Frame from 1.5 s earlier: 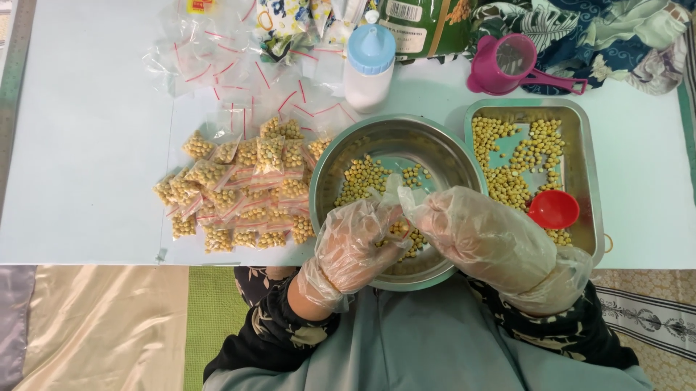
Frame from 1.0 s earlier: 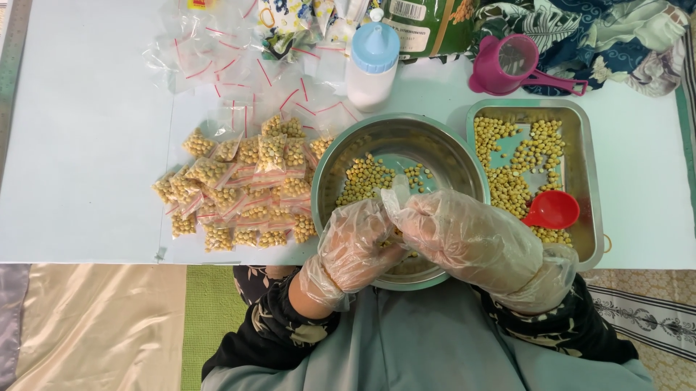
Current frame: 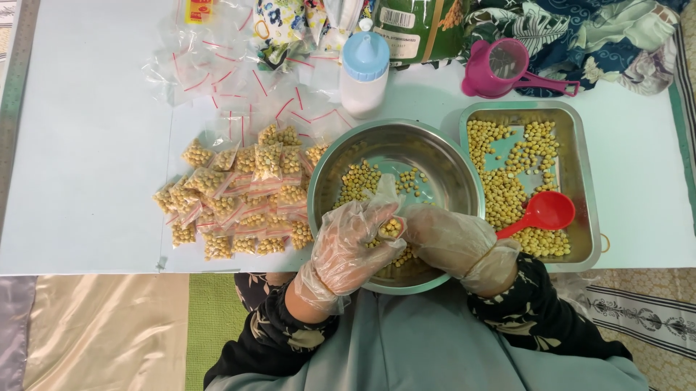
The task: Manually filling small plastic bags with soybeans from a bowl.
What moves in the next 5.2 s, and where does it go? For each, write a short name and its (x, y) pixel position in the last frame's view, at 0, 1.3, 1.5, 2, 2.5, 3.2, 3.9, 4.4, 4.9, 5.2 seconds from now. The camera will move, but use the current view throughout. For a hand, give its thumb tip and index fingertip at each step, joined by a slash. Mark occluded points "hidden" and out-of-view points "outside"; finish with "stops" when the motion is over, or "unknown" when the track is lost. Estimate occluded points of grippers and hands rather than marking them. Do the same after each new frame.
small clear zip bag of soybeans: (391, 228) (399, 217) (413, 219) (398, 211) (406, 214) (392, 215) (388, 222) (389, 223) (406, 223) (407, 224)
left hand: (401, 241)/(398, 203) (398, 245)/(392, 199) (380, 226)/(385, 194) (394, 231)/(388, 195) (386, 226)/(384, 216) (406, 241)/(394, 203) (398, 233)/(399, 233) (391, 226)/(399, 218) (386, 214)/(405, 211) (400, 223)/(412, 219)
right hand: (412, 237)/(405, 227) (415, 224)/(413, 215) (419, 211)/(419, 188) (415, 211)/(417, 214) (433, 207)/(430, 211) (406, 212)/(406, 216) (410, 220)/(407, 219) (409, 224)/(410, 224) (404, 226)/(406, 216) (405, 227)/(407, 214)

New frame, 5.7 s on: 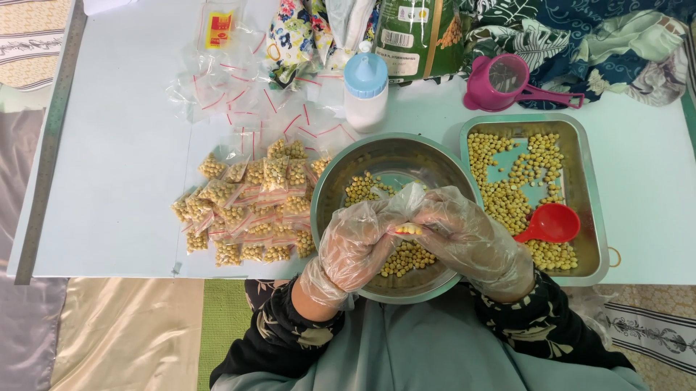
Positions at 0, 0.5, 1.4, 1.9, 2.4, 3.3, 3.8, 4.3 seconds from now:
left hand: (399, 221)/(406, 222) (403, 223)/(404, 225) (403, 231)/(405, 224) (405, 229)/(406, 228) (407, 225)/(409, 227) (407, 231)/(414, 228) (419, 218)/(407, 233) (418, 225)/(414, 215)

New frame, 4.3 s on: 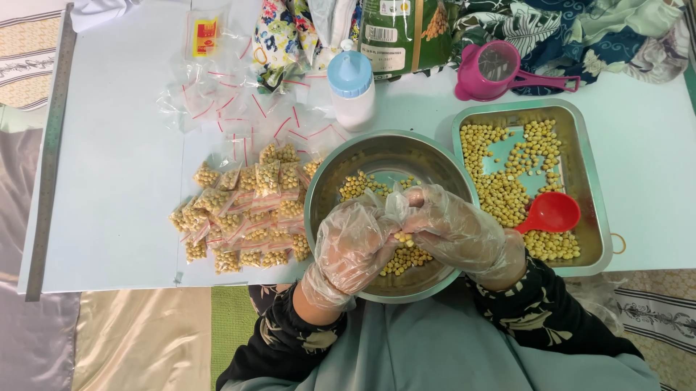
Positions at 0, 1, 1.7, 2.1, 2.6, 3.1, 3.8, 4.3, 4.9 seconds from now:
small clear zip bag of soybeans: (403, 237) (401, 235) (398, 232) (400, 232) (399, 230) (400, 230) (402, 230) (403, 218) (392, 229)
left hand: (407, 225)/(402, 216) (396, 221)/(403, 207) (387, 223)/(395, 214) (394, 223)/(397, 217) (406, 216)/(395, 214) (392, 211)/(391, 213) (389, 225)/(392, 224) (389, 208)/(388, 204) (408, 234)/(396, 204)
right hand: (409, 229)/(397, 226) (411, 227)/(402, 225) (411, 224)/(402, 226) (405, 226)/(394, 222) (409, 227)/(402, 226) (408, 223)/(402, 222) (413, 222)/(409, 224) (419, 213)/(417, 211) (410, 232)/(409, 223)

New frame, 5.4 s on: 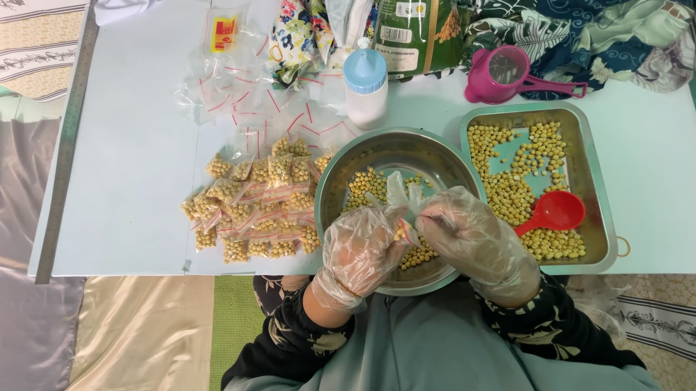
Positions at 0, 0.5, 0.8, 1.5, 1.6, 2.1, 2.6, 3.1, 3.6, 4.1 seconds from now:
small clear zip bag of soybeans: (403, 231) (405, 232) (404, 233) (384, 231) (387, 233) (393, 230) (394, 231) (393, 228) (398, 236) (399, 228)
left hand: (413, 230)/(402, 209) (406, 230)/(406, 206) (411, 238)/(408, 211) (402, 244)/(397, 211) (401, 244)/(398, 209) (405, 241)/(405, 220) (412, 244)/(412, 220) (406, 239)/(402, 217) (410, 251)/(413, 217) (413, 244)/(406, 213)
right hand: (418, 222)/(420, 215) (419, 230)/(420, 228) (420, 226)/(420, 225) (420, 254)/(426, 234) (421, 254)/(425, 235) (433, 237)/(426, 222) (409, 241)/(403, 230) (434, 228)/(424, 217) (416, 247)/(413, 239) (435, 239)/(442, 225)

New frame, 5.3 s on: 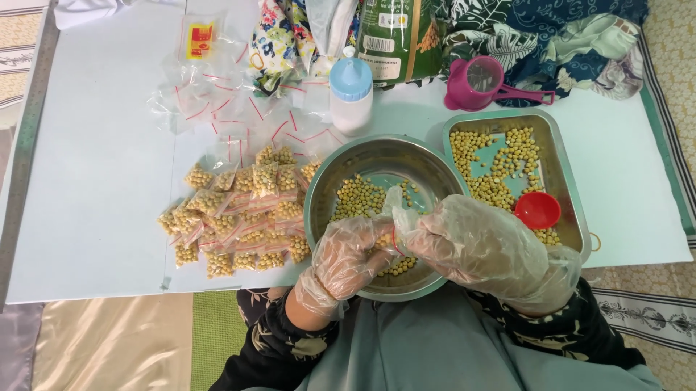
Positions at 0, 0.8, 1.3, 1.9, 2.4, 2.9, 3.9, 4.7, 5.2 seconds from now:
small clear zip bag of soybeans: (388, 239) (387, 240) (388, 240) (391, 243) (391, 242) (389, 239) (396, 237) (407, 243) (404, 238)
left hand: (394, 249)/(398, 226) (388, 255)/(394, 228) (391, 254)/(395, 228) (396, 255)/(398, 231) (393, 251)/(399, 232) (391, 242)/(397, 225) (404, 250)/(404, 222) (411, 251)/(410, 227) (403, 240)/(409, 229)
right hand: (413, 243)/(416, 235) (411, 251)/(422, 231) (412, 246)/(412, 231) (414, 238)/(412, 235) (416, 253)/(429, 233) (429, 239)/(419, 226) (406, 252)/(411, 237) (424, 241)/(426, 232) (420, 237)/(419, 233)

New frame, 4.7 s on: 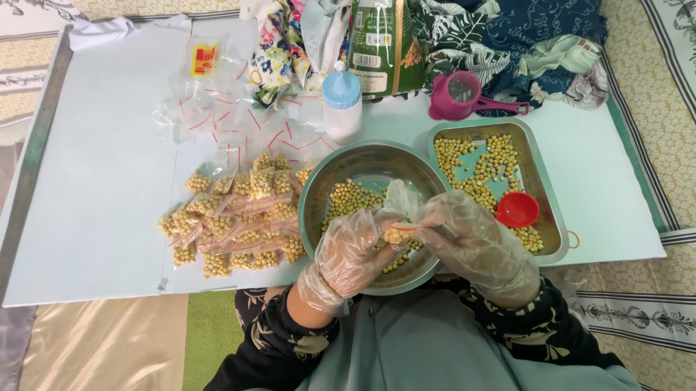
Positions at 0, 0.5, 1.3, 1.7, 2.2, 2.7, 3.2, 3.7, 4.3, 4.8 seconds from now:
left hand: (403, 241)/(402, 218) (395, 228)/(401, 218) (387, 232)/(394, 232) (386, 228)/(394, 224) (391, 238)/(396, 232) (382, 240)/(388, 235) (381, 239)/(382, 234) (380, 230)/(386, 232) (380, 236)/(382, 235) (378, 239)/(386, 241)
right hand: (415, 229)/(417, 221) (412, 227)/(411, 223) (411, 227)/(409, 227) (413, 224)/(413, 223) (413, 225)/(414, 224) (416, 230)/(416, 223) (409, 234)/(405, 225) (405, 227)/(401, 229) (401, 232)/(399, 234) (393, 236)/(390, 237)

